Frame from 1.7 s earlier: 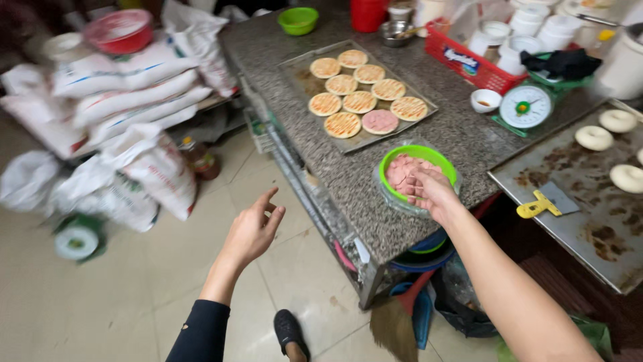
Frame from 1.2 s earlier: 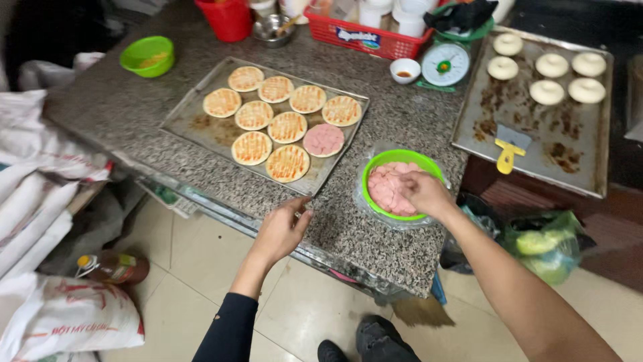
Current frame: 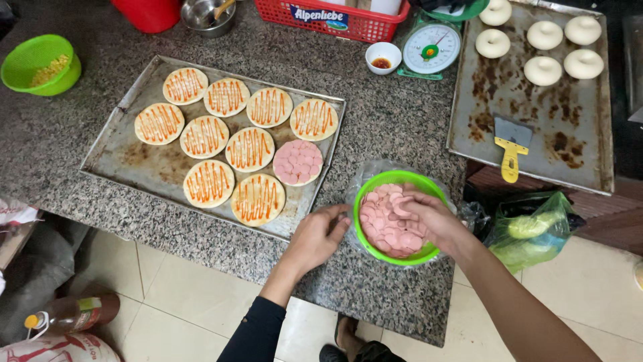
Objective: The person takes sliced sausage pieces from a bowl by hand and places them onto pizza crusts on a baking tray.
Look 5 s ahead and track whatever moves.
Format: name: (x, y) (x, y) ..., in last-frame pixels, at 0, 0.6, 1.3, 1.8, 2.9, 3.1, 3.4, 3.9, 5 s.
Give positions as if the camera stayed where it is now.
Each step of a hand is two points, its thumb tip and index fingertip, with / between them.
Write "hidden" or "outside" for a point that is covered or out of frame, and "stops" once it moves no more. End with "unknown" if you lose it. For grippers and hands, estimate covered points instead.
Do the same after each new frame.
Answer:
handful of pink sausage slices: (402, 206) (329, 191) (304, 169) (300, 175) (270, 175) (278, 179) (287, 178) (288, 184) (291, 188)
round pink sausage slice: hidden hidden (243, 145) hidden hidden (266, 170) stops
left hand: (348, 220)/(349, 207) (316, 183)/(319, 170) (241, 142)/(238, 144) (256, 168)/(258, 169) (253, 163)/(252, 163) (244, 162)/(243, 165) (257, 173)/(256, 178) (257, 173)/(253, 175) (252, 183)/(254, 185)
right hand: (403, 203)/(397, 197) (329, 193)/(325, 196) (305, 156)/(305, 158) (296, 163)/(297, 166) (272, 174)/(273, 178) (280, 171)/(280, 171) (283, 174)/(284, 171) (286, 178)/(288, 178) (289, 179)/(291, 175)

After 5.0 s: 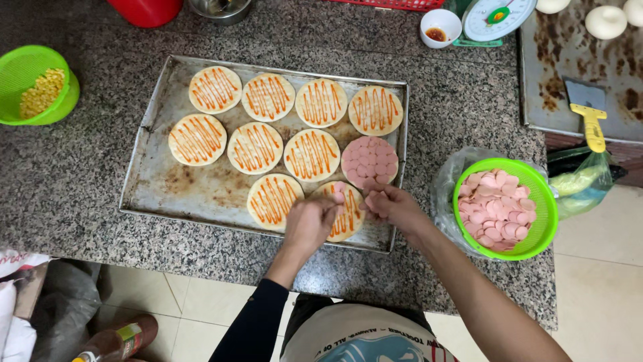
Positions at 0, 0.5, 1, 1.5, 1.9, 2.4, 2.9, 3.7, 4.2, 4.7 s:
handful of pink sausage slices: (373, 204) (371, 203) (353, 208) (364, 205) (365, 208) (363, 218) (363, 222) (371, 216) (365, 214) (346, 203)
left hand: (337, 209)/(338, 211) (337, 207)/(331, 211) (346, 205)/(344, 192) (323, 213)/(320, 214) (338, 222)/(331, 224) (343, 217)/(345, 208) (347, 220)/(345, 216) (336, 234)/(332, 233) (342, 214)/(336, 215) (333, 197)/(332, 192)
right hand: (372, 195)/(365, 188) (372, 197)/(366, 194) (355, 202)/(349, 202) (366, 200)/(360, 201) (366, 203)/(362, 204) (362, 202)/(351, 209) (354, 207)/(350, 210) (366, 204)/(361, 208) (358, 203)/(352, 202) (349, 197)/(343, 193)

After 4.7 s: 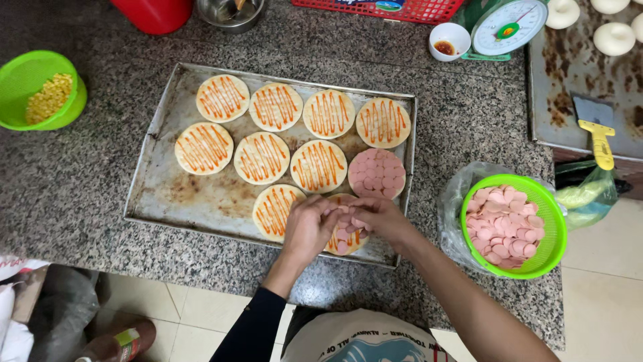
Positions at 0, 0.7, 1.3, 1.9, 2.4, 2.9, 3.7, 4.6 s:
handful of pink sausage slices: (351, 219) (376, 207) (358, 205) (351, 208) (361, 201) (357, 200) (351, 206) (352, 210)
left hand: (338, 214)/(337, 208) (329, 199)/(324, 203) (337, 196)/(342, 189) (333, 202)/(332, 200) (321, 206)/(318, 207) (321, 204)/(313, 206) (319, 203)/(319, 204) (314, 214)/(308, 219)
right hand: (353, 212)/(348, 208) (373, 190)/(368, 197) (374, 177)/(349, 188) (352, 189)/(341, 195) (357, 190)/(353, 190) (352, 193)/(349, 192) (350, 191)/(343, 192) (350, 200)/(343, 198)

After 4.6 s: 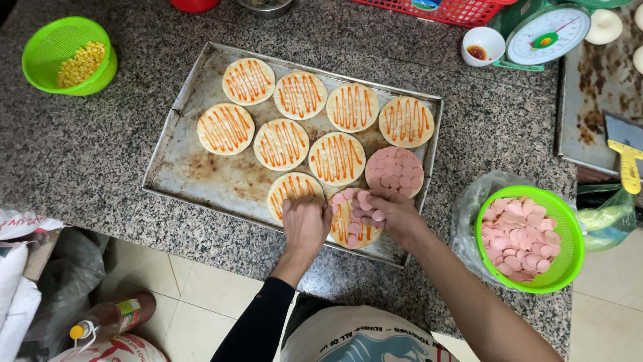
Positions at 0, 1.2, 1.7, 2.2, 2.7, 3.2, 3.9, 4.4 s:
handful of pink sausage slices: (369, 206) (366, 211) (361, 216) (366, 220) (375, 222) (362, 223) (367, 225) (381, 222)
left hand: (331, 207)/(324, 210) (328, 219)/(321, 221) (330, 211)/(329, 209) (316, 214)/(313, 218) (334, 226)/(326, 233) (345, 228)/(344, 221) (327, 220)/(321, 223) (341, 238)/(337, 238)
right hand: (368, 196)/(360, 194) (363, 203)/(357, 204) (360, 201)/(354, 200) (361, 200)/(352, 205) (369, 201)/(358, 205) (383, 179)/(350, 193) (361, 205)/(351, 210) (383, 190)/(364, 205)

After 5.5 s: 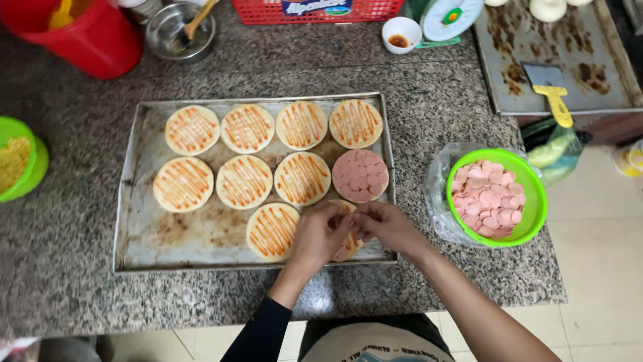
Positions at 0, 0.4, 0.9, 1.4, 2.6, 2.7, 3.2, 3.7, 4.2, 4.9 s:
handful of pink sausage slices: hidden hidden hidden hidden (490, 173) (485, 175) (403, 201) (359, 204) (351, 207) (361, 208)
left hand: (350, 217)/(345, 215) (355, 185)/(353, 187) (366, 178)/(361, 181) (406, 179)/(403, 177) (459, 202)/(456, 197) (462, 199)/(459, 193) (398, 193)/(397, 193) (341, 195)/(341, 197) (344, 201)/(343, 202) (326, 218)/(321, 219)
right hand: (357, 217)/(353, 221) (399, 198)/(391, 202) (417, 187)/(407, 193) (492, 171)/(489, 161) (498, 170)/(493, 165) (492, 174)/(486, 167) (411, 192)/(402, 191) (366, 197)/(356, 195) (352, 197)/(344, 197) (362, 202)/(357, 198)

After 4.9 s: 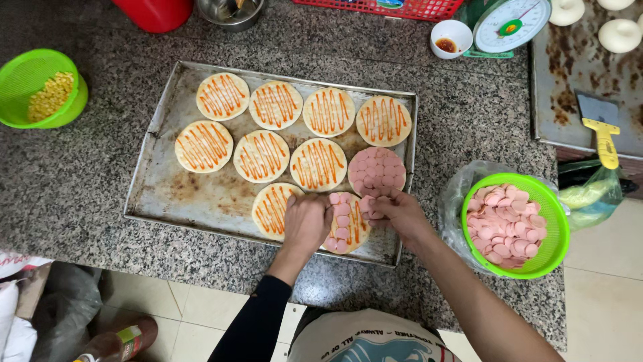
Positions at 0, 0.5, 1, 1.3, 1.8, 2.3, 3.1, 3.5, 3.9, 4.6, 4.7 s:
handful of pink sausage slices: (371, 207) (359, 207) (365, 209) (365, 212) (362, 215) (348, 221) (362, 217) (348, 221) (356, 214) stops
left hand: (333, 210)/(328, 209) (342, 200)/(336, 204) (318, 210)/(314, 214) (328, 220)/(324, 221) (331, 219)/(325, 219) (341, 215)/(338, 214) (330, 229)/(324, 228) (338, 218)/(334, 212) (311, 213)/(317, 214) (344, 219)/(346, 213) (347, 222)/(346, 210)
right hand: (373, 201)/(369, 196) (365, 201)/(360, 197) (365, 201)/(361, 196) (366, 203)/(361, 199) (360, 207)/(358, 202) (350, 213)/(344, 209) (358, 209)/(355, 209) (350, 212)/(344, 212) (358, 208)/(353, 201) (355, 202)/(349, 198) (353, 204)/(345, 198)

